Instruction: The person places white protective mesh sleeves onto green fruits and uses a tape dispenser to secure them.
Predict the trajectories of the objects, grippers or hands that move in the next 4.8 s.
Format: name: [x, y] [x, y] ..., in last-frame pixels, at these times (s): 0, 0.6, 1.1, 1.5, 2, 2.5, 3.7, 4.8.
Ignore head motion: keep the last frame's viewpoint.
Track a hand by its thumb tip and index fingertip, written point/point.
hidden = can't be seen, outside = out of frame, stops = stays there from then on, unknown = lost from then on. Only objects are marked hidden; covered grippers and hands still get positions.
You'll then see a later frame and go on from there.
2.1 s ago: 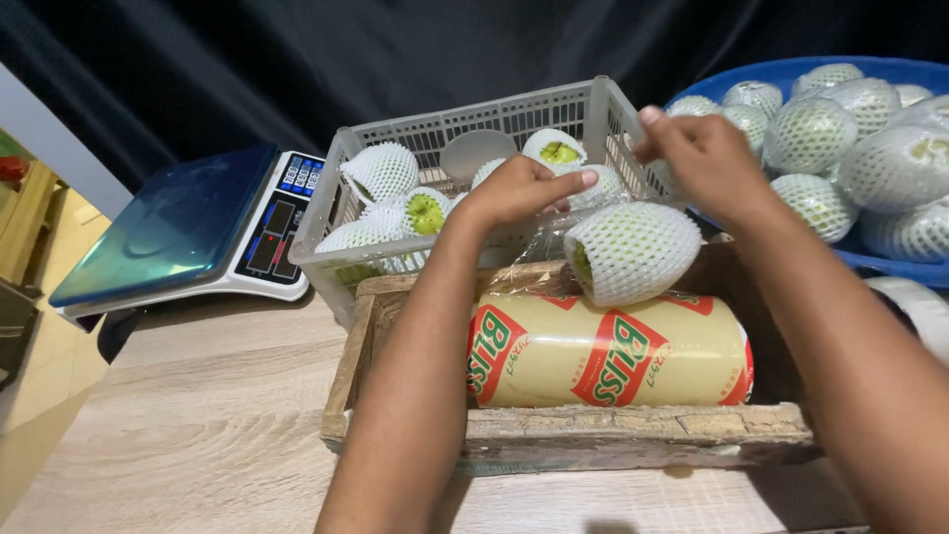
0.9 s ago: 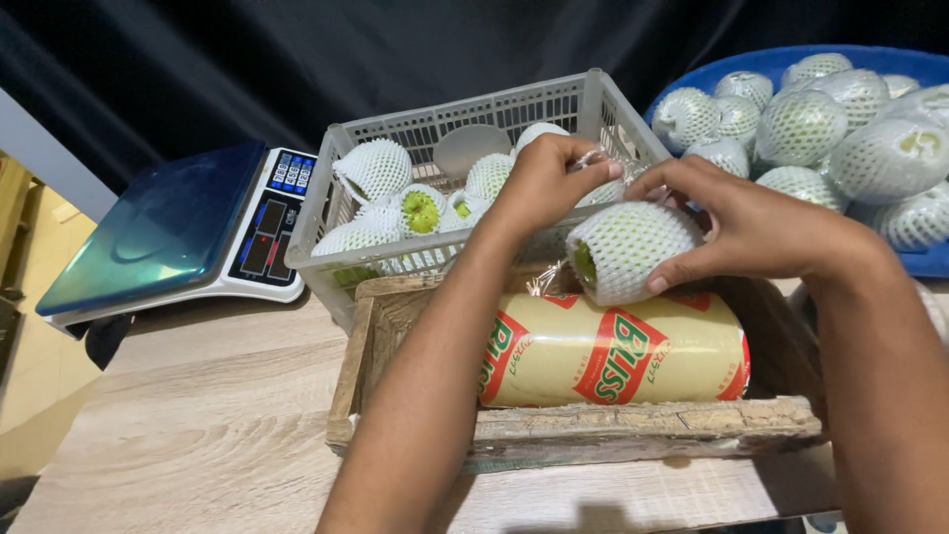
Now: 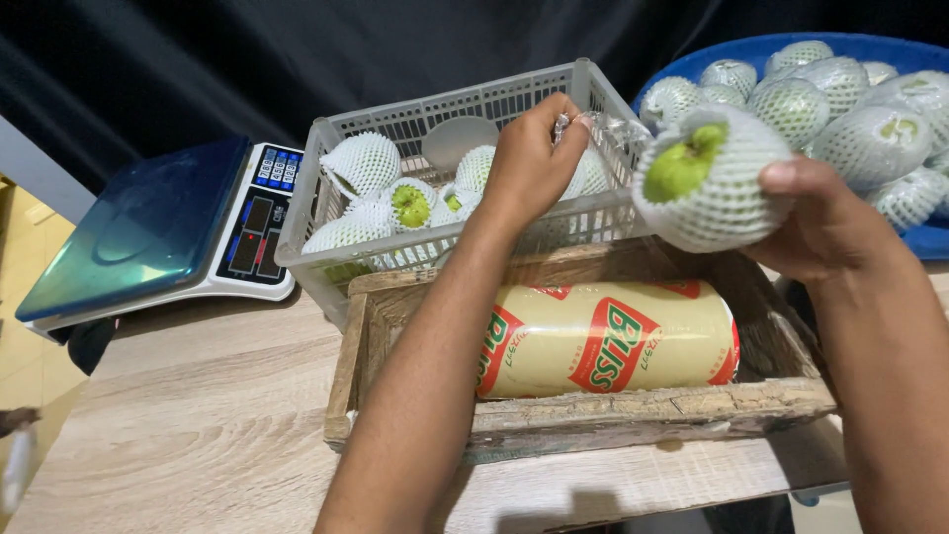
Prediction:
green guava in white foam mesh sleeve: [712, 179] [632, 247] [584, 268] [588, 249] [590, 250] [602, 253] [600, 233] [600, 223]
left hand: [584, 121]/[575, 143] [594, 130]/[577, 156] [612, 116]/[596, 129] [632, 136]/[611, 140] [633, 204]/[615, 192] [637, 258]/[599, 253] [591, 286]/[588, 276] [603, 216]/[579, 217]
right hand: [766, 178]/[690, 137] [663, 238]/[607, 225] [614, 253]/[568, 240] [622, 216]/[578, 221] [621, 208]/[567, 231] [664, 171]/[571, 217] [628, 200]/[599, 214] [600, 293]/[632, 196]

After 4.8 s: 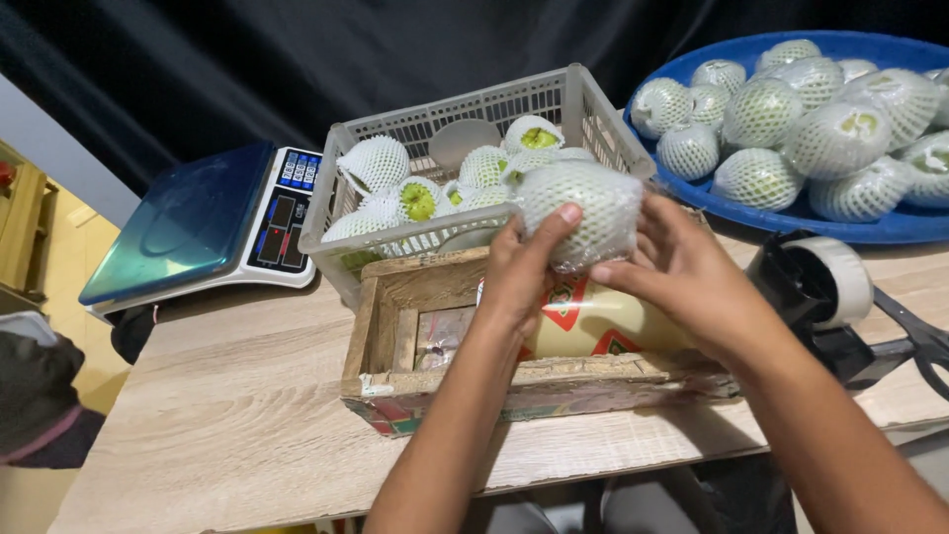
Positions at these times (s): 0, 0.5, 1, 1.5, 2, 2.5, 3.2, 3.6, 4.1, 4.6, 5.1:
green guava in white foam mesh sleeve: [580, 215] [603, 213] [607, 220] [606, 218] [598, 219] [593, 226] [589, 228] [587, 231] [592, 232] [585, 234] [591, 228]
left hand: [577, 207]/[561, 209] [599, 251]/[550, 188] [617, 280]/[563, 171] [604, 281]/[519, 240] [610, 224]/[583, 241] [597, 225]/[567, 224] [581, 236]/[533, 216] [569, 235]/[532, 227] [545, 226]/[542, 244] [529, 231]/[533, 246] [553, 231]/[551, 234]
right hand: [573, 280]/[607, 188] [639, 259]/[618, 273] [637, 186]/[600, 222] [618, 211]/[601, 213] [593, 252]/[600, 213] [592, 280]/[605, 215] [673, 238]/[650, 216] [645, 243]/[644, 224] [653, 231]/[646, 220] [671, 222]/[646, 217] [788, 218]/[789, 205]

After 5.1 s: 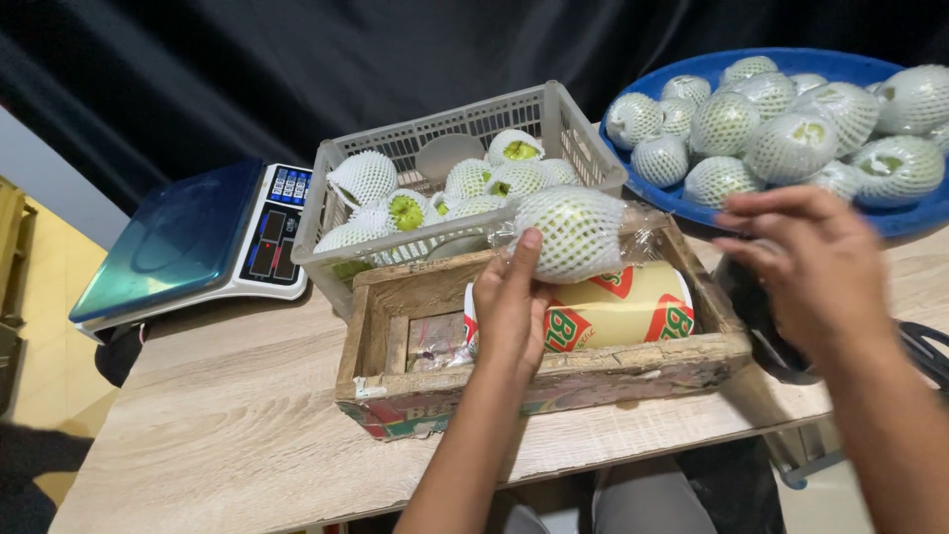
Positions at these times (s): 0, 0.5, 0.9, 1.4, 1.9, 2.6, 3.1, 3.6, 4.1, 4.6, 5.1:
green guava in white foam mesh sleeve: [569, 234] [561, 232] [544, 233] [534, 228] [535, 224] [537, 223] [491, 194] [485, 166] [499, 163] [497, 164] [524, 170]
black-handled scissors: [910, 341] [877, 340] [890, 345] [947, 301] [692, 261] [595, 253] [638, 249] outside [917, 369] [858, 351] [858, 351]
left hand: [533, 238]/[532, 241] [527, 237]/[529, 239] [513, 234]/[507, 228] [496, 228]/[499, 219] [491, 221]/[501, 220] [482, 211]/[505, 229] [438, 201]/[461, 189] [450, 172]/[453, 176] [470, 164]/[471, 166] [489, 172]/[455, 161] [529, 214]/[485, 157]
right hand: [751, 221]/[751, 208] [879, 352]/[901, 345] [906, 373]/[934, 382] [933, 357]/[946, 314] [734, 304]/[741, 269] [608, 275]/[600, 247] [647, 268]/[647, 249] outside [930, 382]/outside [549, 199]/[532, 241] [563, 129]/[505, 143]

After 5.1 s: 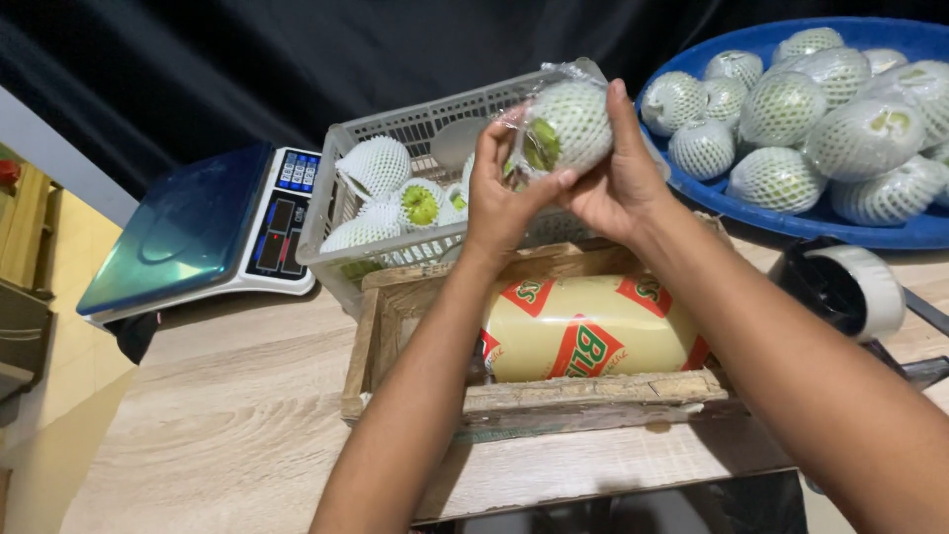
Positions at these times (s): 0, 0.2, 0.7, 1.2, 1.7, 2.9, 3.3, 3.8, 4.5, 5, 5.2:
green guava in white foam mesh sleeve: [568, 129] [577, 137] [563, 154] [548, 172] [567, 141] [571, 153] [563, 162] [565, 147] [566, 156] [584, 151] [577, 156]
left hand: [572, 176]/[525, 115] [488, 131]/[527, 124] [499, 130]/[502, 133] [504, 135]/[495, 176] [526, 106]/[510, 139] [516, 100]/[516, 121] [523, 127]/[537, 91] [518, 95]/[526, 95] [549, 133]/[553, 97] [553, 177]/[570, 153] [547, 177]/[551, 169]
right hand: [615, 81]/[546, 100] [602, 113]/[552, 105] [568, 159]/[562, 110] [537, 205]/[550, 127] [535, 193]/[584, 89] [551, 198]/[579, 103] [553, 206]/[568, 107] [557, 196]/[578, 95] [558, 201]/[576, 103] [565, 196]/[588, 99] [565, 201]/[581, 104]

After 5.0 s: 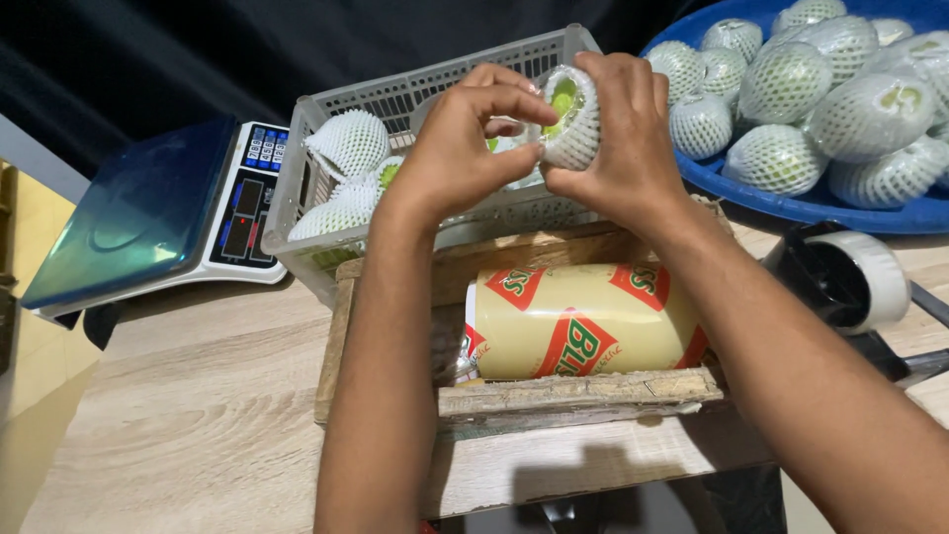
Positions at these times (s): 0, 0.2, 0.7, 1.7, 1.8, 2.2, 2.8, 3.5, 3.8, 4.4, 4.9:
green guava in white foam mesh sleeve: [572, 120] [565, 126] [562, 124] [612, 88] [613, 90] [601, 111] [574, 113] [569, 113] [578, 95] [549, 85] [575, 96]
left hand: [538, 149]/[557, 122] [532, 149]/[537, 139] [522, 95]/[534, 59] [551, 132]/[557, 50] [546, 136]/[559, 53] [566, 107]/[563, 72] [542, 112]/[538, 76] [531, 114]/[526, 91] [557, 109]/[553, 94] [506, 82]/[512, 50] [527, 104]/[549, 76]
right hand: [551, 169]/[576, 63] [551, 175]/[569, 68] [549, 173]/[570, 69] [688, 34]/[589, 55] [696, 32]/[584, 61] [672, 40]/[567, 77] [551, 140]/[589, 74] [547, 135]/[582, 82] [570, 115]/[594, 67] [583, 126]/[583, 63] [616, 66]/[589, 74]

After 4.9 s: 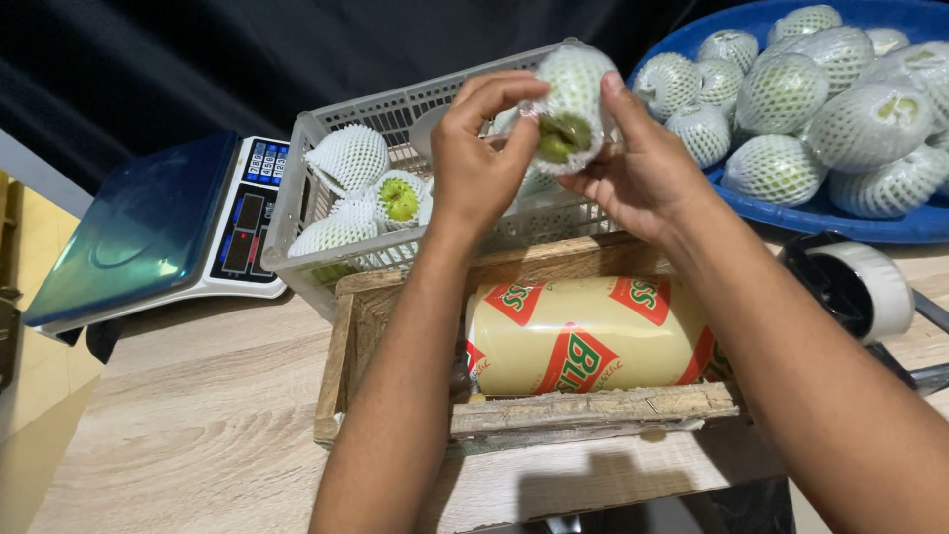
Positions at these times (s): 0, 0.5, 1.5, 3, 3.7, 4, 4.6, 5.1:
green guava in white foam mesh sleeve: [571, 108] [561, 98] [565, 149] [570, 146] [566, 138] [570, 148] [552, 147] [566, 158]
left hand: [524, 117]/[544, 90] [568, 139]/[536, 85] [539, 117]/[535, 71] [526, 139]/[526, 137] [501, 91]/[498, 105] [520, 144]/[529, 62] [474, 77]/[484, 73] [492, 133]/[541, 125]
right hand: [610, 80]/[584, 86] [544, 163]/[596, 50] [547, 215]/[561, 90] [562, 206]/[573, 89] [559, 197]/[580, 94] [562, 205]/[574, 98] [547, 207]/[562, 110] [557, 203]/[565, 119]

